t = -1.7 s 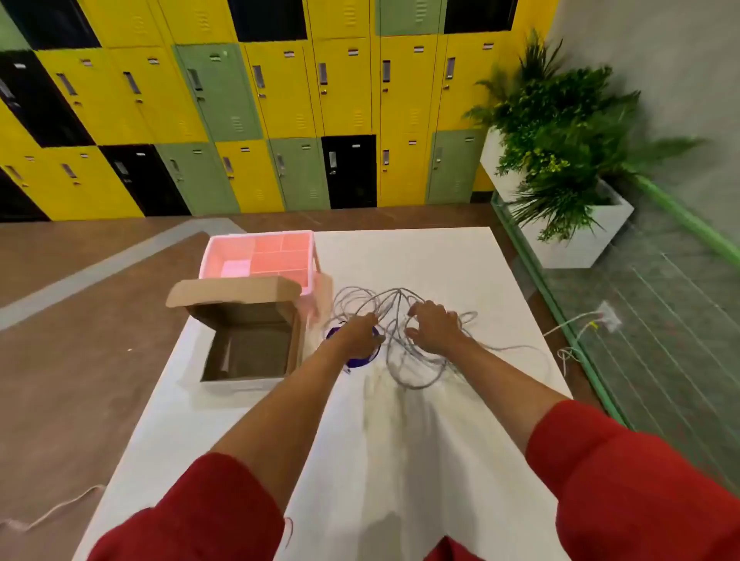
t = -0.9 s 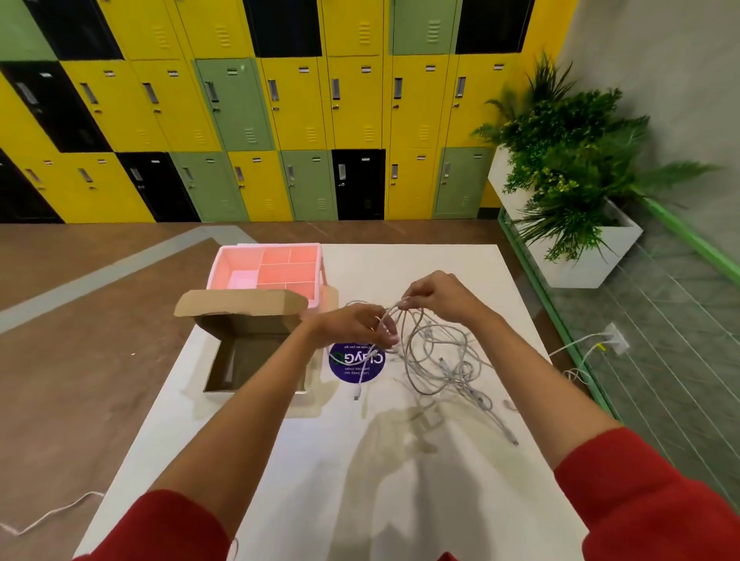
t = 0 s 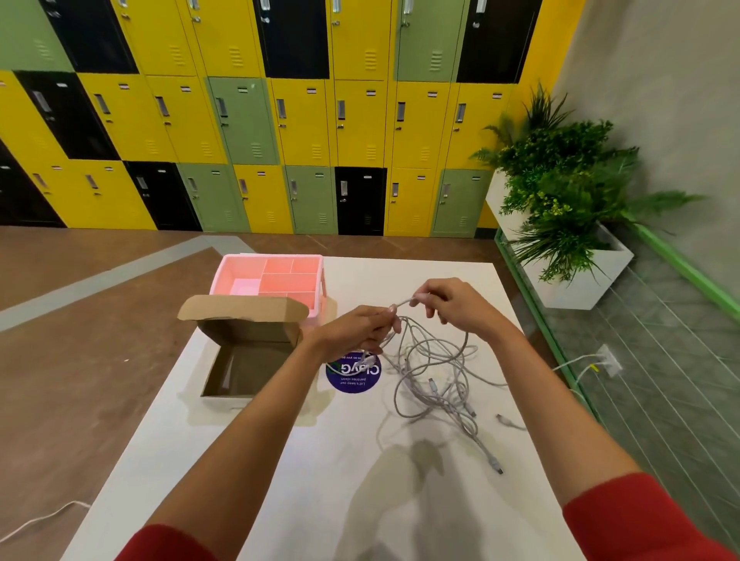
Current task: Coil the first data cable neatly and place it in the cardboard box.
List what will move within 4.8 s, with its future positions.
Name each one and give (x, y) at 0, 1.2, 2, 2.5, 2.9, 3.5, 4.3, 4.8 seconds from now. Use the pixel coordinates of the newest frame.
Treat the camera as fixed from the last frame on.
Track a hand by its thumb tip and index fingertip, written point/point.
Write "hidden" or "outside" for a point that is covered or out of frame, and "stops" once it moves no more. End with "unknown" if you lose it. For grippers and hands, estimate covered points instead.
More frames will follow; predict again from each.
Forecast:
gray data cable: (405, 303) (392, 327) (399, 302) (410, 257) (449, 258) (457, 233) (416, 258) (374, 260)
tangled bunch of gray-white cables: (437, 379) (442, 389) (436, 374) (434, 363) (426, 364) (412, 382) stops
left hand: (395, 309)/(398, 334) (378, 279)/(381, 272) (396, 296)/(411, 325) (378, 244)/(373, 269) (370, 259)/(367, 282) (421, 322)/(414, 337) (396, 306)/(373, 305) (389, 305)/(367, 305)
right hand: (420, 293)/(413, 304) (400, 343)/(398, 356) (396, 295)/(407, 293) (416, 298)/(424, 306) (455, 325)/(450, 335) (449, 264)/(443, 271) (408, 334)/(404, 336) (453, 343)/(441, 339)

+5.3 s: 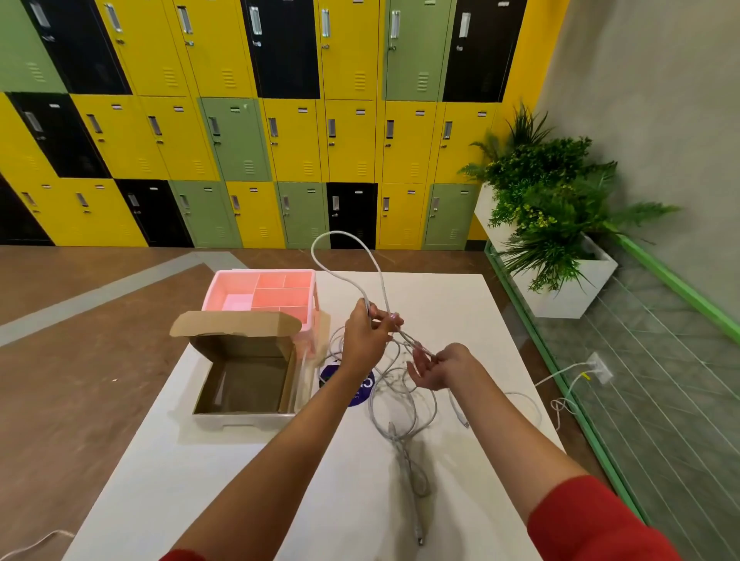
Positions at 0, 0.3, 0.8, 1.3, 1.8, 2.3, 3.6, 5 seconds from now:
gray data cable: (375, 263) (394, 274) (393, 306) (396, 288) (383, 300) (365, 319) (388, 304) (402, 310)
left hand: (391, 314)/(376, 317) (394, 316)/(377, 316) (392, 289)/(380, 318) (380, 275)/(380, 304) (370, 265)/(393, 263) (364, 263)/(379, 254) (367, 273)/(378, 298) (388, 276)/(384, 300)
right hand: (447, 368)/(421, 361) (430, 342)/(430, 346) (404, 295)/(387, 293) (398, 274)/(399, 281) (379, 324)/(379, 338) (375, 349)/(371, 366) (399, 284)/(407, 303) (409, 274)/(404, 298)

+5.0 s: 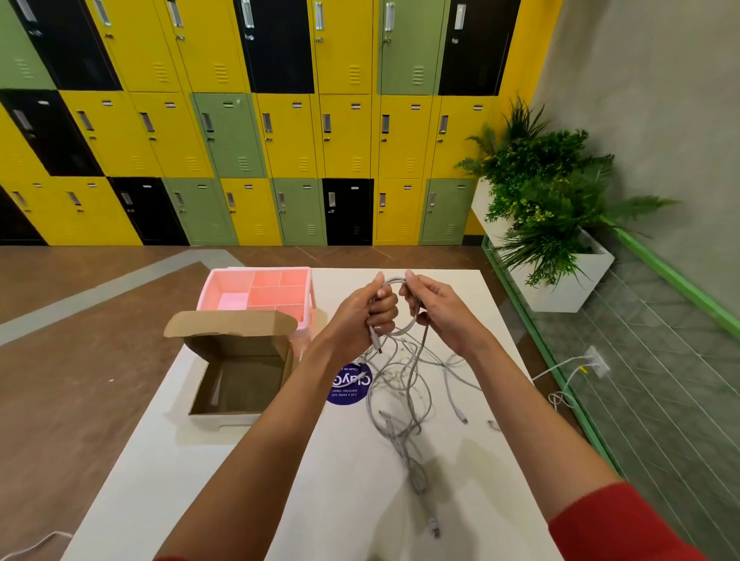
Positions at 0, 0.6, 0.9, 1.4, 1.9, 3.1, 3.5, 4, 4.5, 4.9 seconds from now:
gray data cable: (399, 308) (384, 298) (373, 313) (373, 321) (398, 333) (393, 308) (383, 296) (382, 308) (397, 319) (395, 320)
left hand: (384, 274)/(380, 299) (370, 260)/(399, 262) (373, 263)/(394, 261) (382, 293)/(400, 315) (398, 319)/(428, 334) (366, 286)/(382, 305) (355, 270)/(364, 289) (358, 282)/(363, 304) (376, 291)/(381, 314) (379, 297)/(383, 317)
right hand: (405, 272)/(400, 296) (383, 327)/(386, 347) (375, 338)/(381, 361) (382, 321)/(396, 346) (407, 278)/(411, 299) (408, 283)/(405, 308) (414, 306)/(401, 319) (434, 306)/(430, 309) (417, 289)/(419, 284) (396, 299)/(388, 307)

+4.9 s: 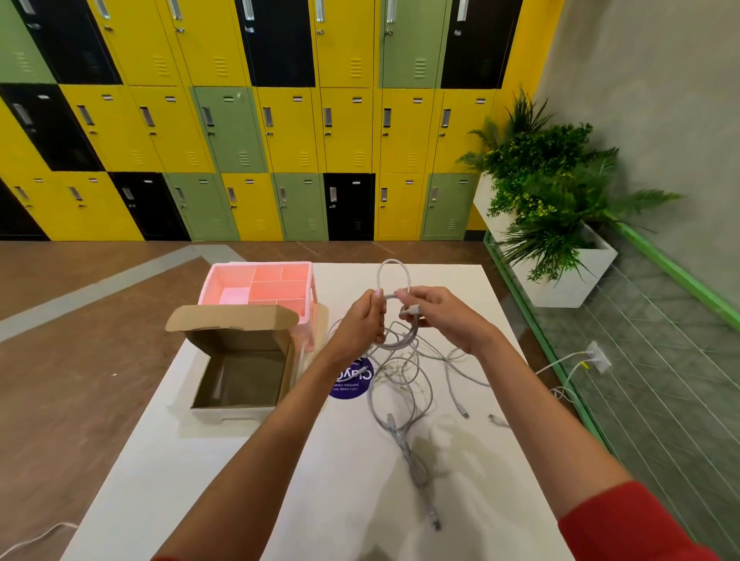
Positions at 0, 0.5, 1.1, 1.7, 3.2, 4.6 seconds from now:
gray data cable: (397, 315) (391, 312) (383, 315) (379, 319) (393, 309) (357, 314)
left hand: (380, 291)/(385, 312) (371, 283)/(379, 306) (362, 285)/(371, 307) (358, 290)/(367, 303) (392, 283)/(393, 295) (357, 286)/(355, 296)
right hand: (398, 293)/(389, 301) (399, 334)/(405, 303) (388, 312)/(388, 313) (395, 268)/(382, 278) (404, 301)/(395, 293) (380, 341)/(374, 333)

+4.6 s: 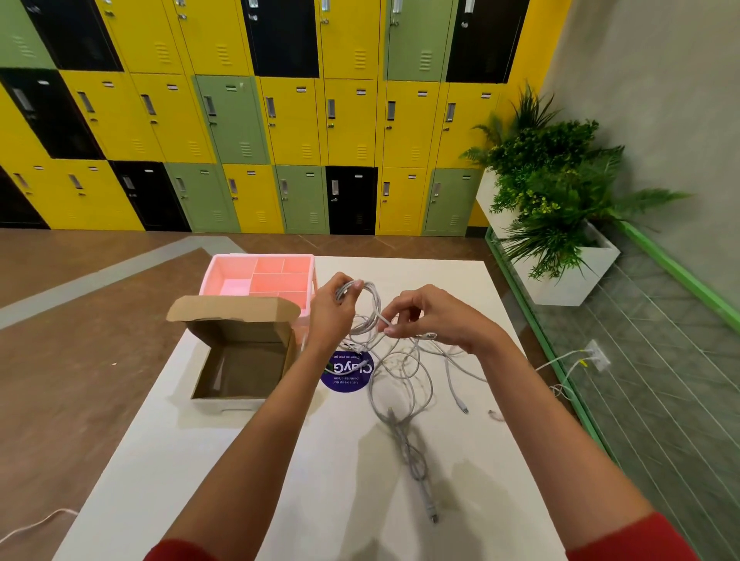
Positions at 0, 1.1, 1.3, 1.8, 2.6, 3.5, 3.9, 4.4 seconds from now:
gray data cable: (360, 308) (349, 295) (343, 293) (359, 290) (373, 297) (373, 302) (380, 309) (378, 311)
left hand: (360, 279)/(357, 289) (366, 283)/(339, 287) (361, 281)/(335, 283) (376, 277)/(349, 280) (390, 283)/(361, 293) (382, 282)/(353, 301) (380, 286)/(385, 279) (374, 288)/(368, 292)
right hand: (383, 335)/(376, 327) (403, 311)/(402, 316) (400, 317)/(394, 326) (411, 309)/(411, 310) (403, 294)/(407, 293) (389, 295)/(378, 300) (383, 311)/(375, 302) (386, 322)/(398, 314)

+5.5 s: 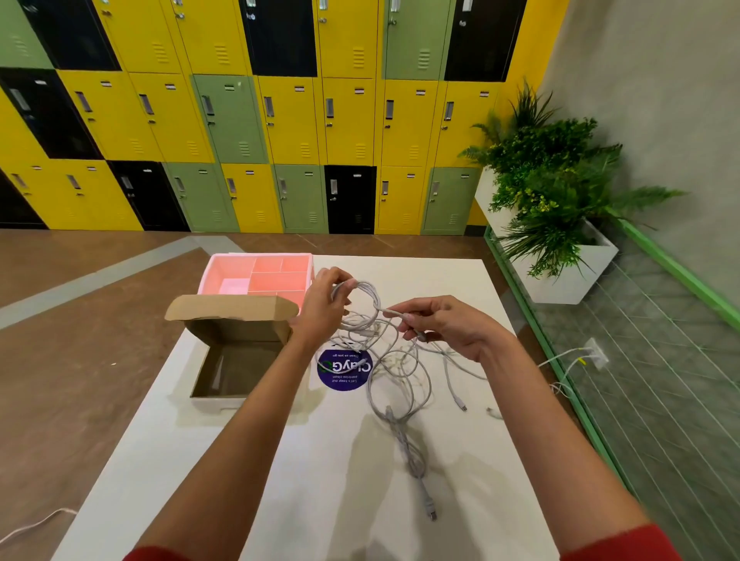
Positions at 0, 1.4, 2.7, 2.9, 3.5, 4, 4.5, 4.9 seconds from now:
gray data cable: (357, 305) (370, 288) (398, 288) (397, 284) (397, 289) (393, 313) (392, 327) (396, 343)
left hand: (351, 279)/(351, 283) (364, 262)/(353, 271) (392, 296)/(392, 286) (383, 290)/(394, 290) (373, 276)/(390, 285) (381, 282)/(394, 297) (381, 290)/(386, 300) (385, 316)/(395, 325)
right hand: (405, 321)/(387, 313) (399, 317)/(398, 318) (407, 298)/(412, 295) (404, 295)/(408, 293) (397, 295)/(413, 273) (405, 311)/(399, 281) (402, 320)/(406, 308) (394, 323)/(391, 314)

